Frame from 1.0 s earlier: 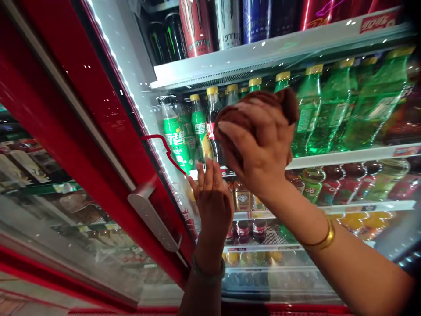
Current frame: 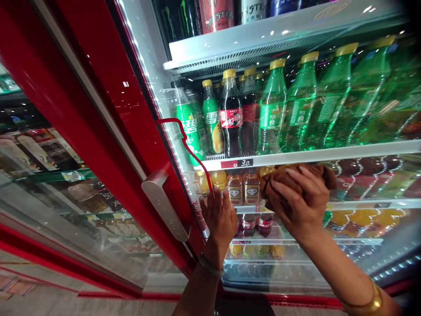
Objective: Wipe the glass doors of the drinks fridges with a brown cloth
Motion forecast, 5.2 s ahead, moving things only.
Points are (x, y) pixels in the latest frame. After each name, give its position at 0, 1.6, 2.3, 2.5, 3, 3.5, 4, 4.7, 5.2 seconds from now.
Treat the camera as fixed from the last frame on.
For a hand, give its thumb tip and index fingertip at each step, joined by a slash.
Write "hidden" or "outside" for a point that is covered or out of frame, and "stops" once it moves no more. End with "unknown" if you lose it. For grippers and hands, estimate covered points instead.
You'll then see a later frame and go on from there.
brown cloth: (299, 181) (354, 187) (417, 161) (367, 191) (375, 182) (415, 166) outside (351, 181) (375, 171)
left hand: (227, 204)/(226, 192) (265, 203)/(276, 183) (301, 198)/(323, 179) (303, 200)/(322, 181) (304, 200)/(327, 181) (301, 200)/(322, 180) (302, 199)/(319, 178) (301, 201)/(309, 180) (302, 203)/(309, 182)
right hand: (270, 196)/(271, 189) (323, 203)/(334, 195) (355, 179)/(406, 160) (332, 205)/(356, 198) (331, 198)/(359, 189) (352, 182)/(403, 166) (370, 174)/outside (322, 198)/(333, 190) (330, 186)/(353, 173)

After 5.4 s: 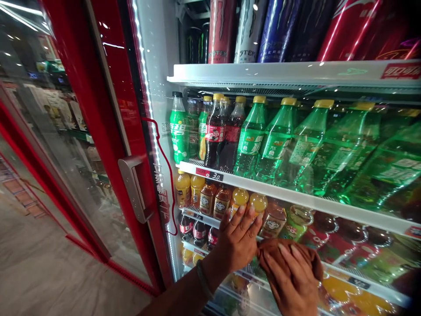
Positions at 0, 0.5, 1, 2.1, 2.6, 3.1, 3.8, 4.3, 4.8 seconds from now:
brown cloth: (289, 258) (296, 250) (311, 239) (396, 256) outside outside outside outside (400, 303)
left hand: (250, 235)/(261, 218) (249, 237)/(261, 219) (250, 235)/(262, 220) (297, 253)/(321, 238) (311, 243)/(335, 231) (308, 247)/(333, 231) (326, 262)/(356, 254) (323, 267)/(346, 253) (330, 274)/(351, 257)
right hand: (274, 266)/(269, 259) (275, 256)/(274, 250) (280, 241)/(289, 236) (335, 245)/(382, 250) (383, 270)/outside (367, 284)/(406, 288) (394, 277)/outside (370, 289)/(397, 292) (363, 291)/(380, 289)

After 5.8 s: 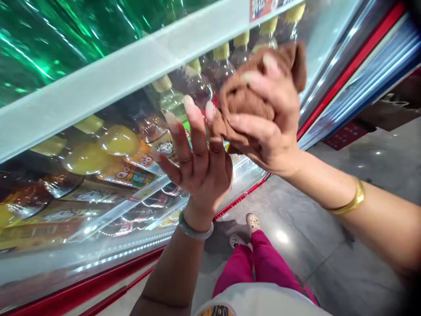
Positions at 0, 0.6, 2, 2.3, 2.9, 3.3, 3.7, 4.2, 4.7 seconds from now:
brown cloth: (260, 95) (251, 109) (234, 81) (255, 123) (253, 131) (264, 68) (277, 100) (256, 144) (255, 142)
left hand: (217, 151)/(215, 119) (221, 152)/(221, 126) (218, 155)/(221, 135) (219, 155)/(219, 128) (218, 154)/(218, 125) (219, 154)/(219, 127) (217, 157)/(217, 125) stops
right hand: (238, 143)/(238, 130) (232, 132)/(234, 115) (218, 123)/(219, 108) (234, 145)/(237, 143) (231, 153)/(232, 151) (231, 116)/(238, 103) (263, 114)/(268, 103) (241, 160)/(239, 162) (241, 158)/(237, 163)

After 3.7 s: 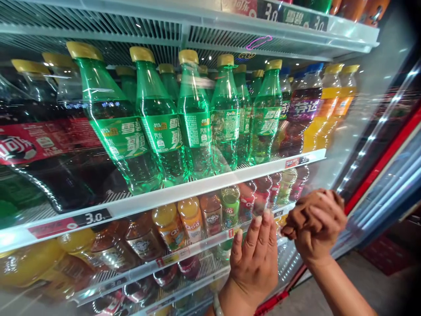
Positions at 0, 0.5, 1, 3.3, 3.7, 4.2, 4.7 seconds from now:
brown cloth: (314, 213) (294, 238) (292, 235) hidden hidden (331, 223) (330, 226)
left hand: (268, 243)/(273, 219) (268, 246)/(273, 221) (268, 245)/(272, 220) (269, 224)/(287, 212) (270, 226)/(294, 218) (272, 224)/(295, 217) (273, 232)/(283, 222)
right hand: (302, 217)/(308, 214) (278, 250)/(278, 253) (277, 247)/(276, 253) unknown

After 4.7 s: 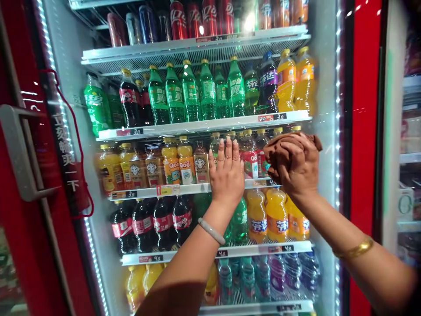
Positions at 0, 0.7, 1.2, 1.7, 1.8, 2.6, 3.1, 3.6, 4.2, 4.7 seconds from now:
brown cloth: (291, 153) (259, 188) (242, 199) (234, 211) (217, 206) (244, 198) (192, 204) (171, 201) (156, 218) (147, 214)
left hand: (239, 164)/(236, 141) (234, 197)/(235, 176) (200, 207)/(196, 186) (199, 212)/(197, 192) (198, 213)/(198, 192) (198, 211)/(197, 192) (203, 258)/(191, 217) (173, 209)/(176, 191) (154, 227)/(154, 209) (145, 227)/(144, 206)
right hand: (278, 158)/(280, 145) (248, 199)/(241, 188) (232, 210)/(224, 198) (225, 225)/(216, 212) (214, 226)/(201, 218) (230, 212)/(227, 195) (191, 209)/(190, 188) (174, 196)/(169, 182) (163, 219)/(147, 203) (159, 223)/(150, 207)

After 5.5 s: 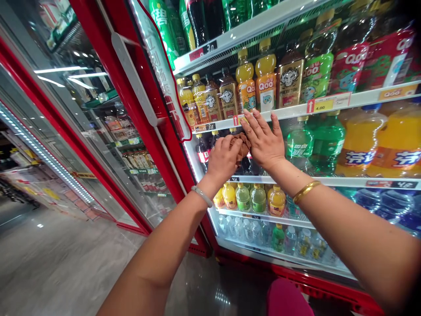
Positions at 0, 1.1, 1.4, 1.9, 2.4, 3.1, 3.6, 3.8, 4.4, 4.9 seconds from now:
brown cloth: (237, 147) (215, 141) (235, 151) (236, 137) (262, 141) (306, 143) (333, 128) (335, 168) (351, 178) (364, 169)
left hand: (234, 157)/(240, 141) (213, 150)/(213, 135) (233, 160)/(234, 145) (236, 142)/(231, 127) (261, 152)/(262, 136) (304, 152)/(308, 136) (328, 142)/(337, 122) (330, 178)/(345, 166) (355, 186)/(370, 178) (370, 180)/(384, 169)
right hand: (247, 138)/(238, 118) (245, 141)/(239, 121) (247, 140)/(242, 119) (265, 138)/(253, 119) (301, 139)/(304, 117) (340, 134)/(343, 111) (351, 143)/(359, 119) (373, 143)/(374, 120) (387, 139)/(388, 115) (406, 138)/outside

